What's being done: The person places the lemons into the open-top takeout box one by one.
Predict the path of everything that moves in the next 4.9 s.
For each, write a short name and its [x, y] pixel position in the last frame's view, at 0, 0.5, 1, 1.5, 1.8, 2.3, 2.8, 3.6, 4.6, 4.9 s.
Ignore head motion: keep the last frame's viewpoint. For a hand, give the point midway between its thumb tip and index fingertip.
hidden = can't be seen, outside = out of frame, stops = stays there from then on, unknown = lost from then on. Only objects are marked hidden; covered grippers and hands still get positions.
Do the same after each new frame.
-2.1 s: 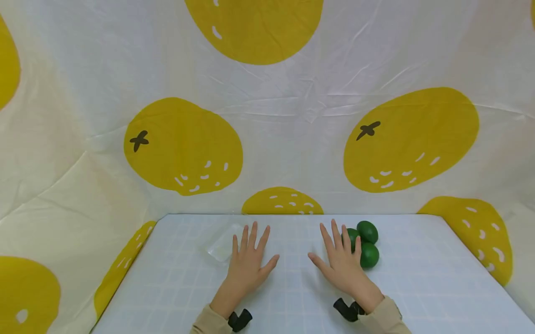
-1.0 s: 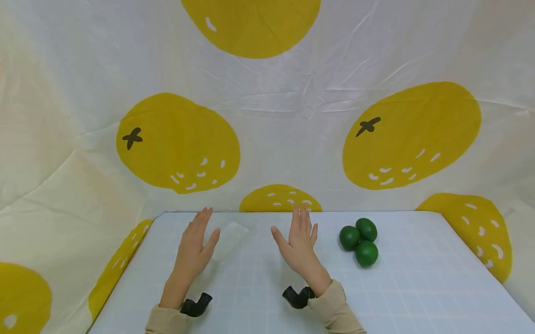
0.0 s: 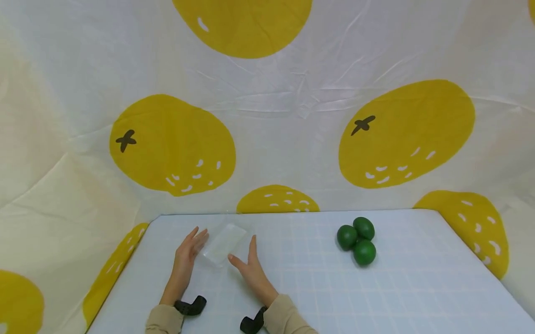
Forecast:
clear plastic takeout box: [224, 244] [228, 244] [239, 244] [252, 246] [260, 247] [269, 247] [279, 247] [290, 246] stops
left hand: [192, 235] [202, 238] [214, 242] [229, 246] [236, 250] [249, 254] [258, 256] [273, 256] [274, 257] [277, 258]
right hand: [241, 246] [241, 251] [250, 253] [266, 251] [274, 251] [286, 250] [296, 251] [310, 250] [321, 254] [333, 255]

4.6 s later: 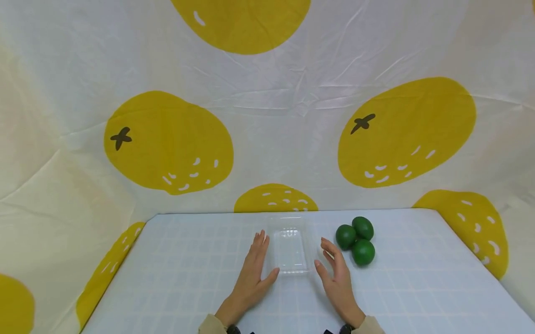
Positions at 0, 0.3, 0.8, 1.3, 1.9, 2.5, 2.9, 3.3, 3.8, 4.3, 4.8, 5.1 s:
green lemon: [364, 252] [364, 252] [364, 252] [364, 252] [363, 252] [364, 253] [365, 249] [354, 239] [335, 225] [311, 216] [289, 219] [285, 226]
right hand: [320, 254] [331, 255] [369, 242] [365, 246] [363, 252] [365, 253] [366, 250] [356, 241] [334, 226] [310, 214] [285, 216] [281, 224]

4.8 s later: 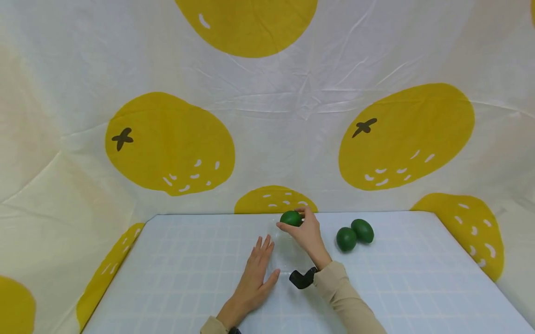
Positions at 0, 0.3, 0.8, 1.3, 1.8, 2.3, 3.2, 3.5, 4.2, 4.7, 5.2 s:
green lemon: [291, 221] [287, 228] [283, 234] stops
right hand: [286, 218] [282, 226] [280, 232] [280, 232] [283, 231] [300, 220] [343, 228] [343, 234] [338, 244] [335, 247] [334, 248]

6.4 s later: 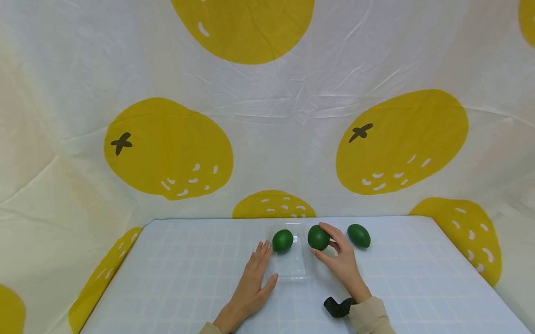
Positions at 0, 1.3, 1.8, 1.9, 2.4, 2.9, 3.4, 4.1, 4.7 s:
green lemon: [318, 238] [297, 250] [297, 252] stops
right hand: [316, 240] [293, 254] [292, 256] [292, 256] [292, 254] [299, 248] [329, 230] [358, 235] [357, 237]

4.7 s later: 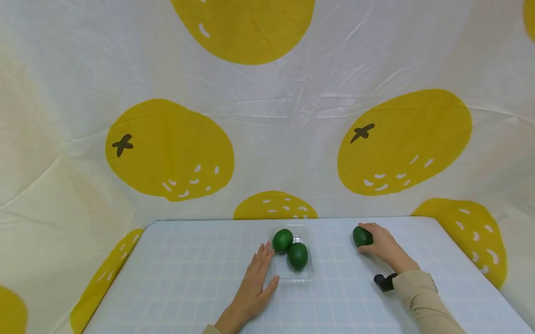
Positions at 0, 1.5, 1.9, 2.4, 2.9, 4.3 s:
green lemon: [362, 238] [346, 227] [323, 232] [299, 247] [289, 257] [281, 262]
right hand: [360, 238] [343, 229] [320, 236] [297, 250] [284, 259] [279, 262]

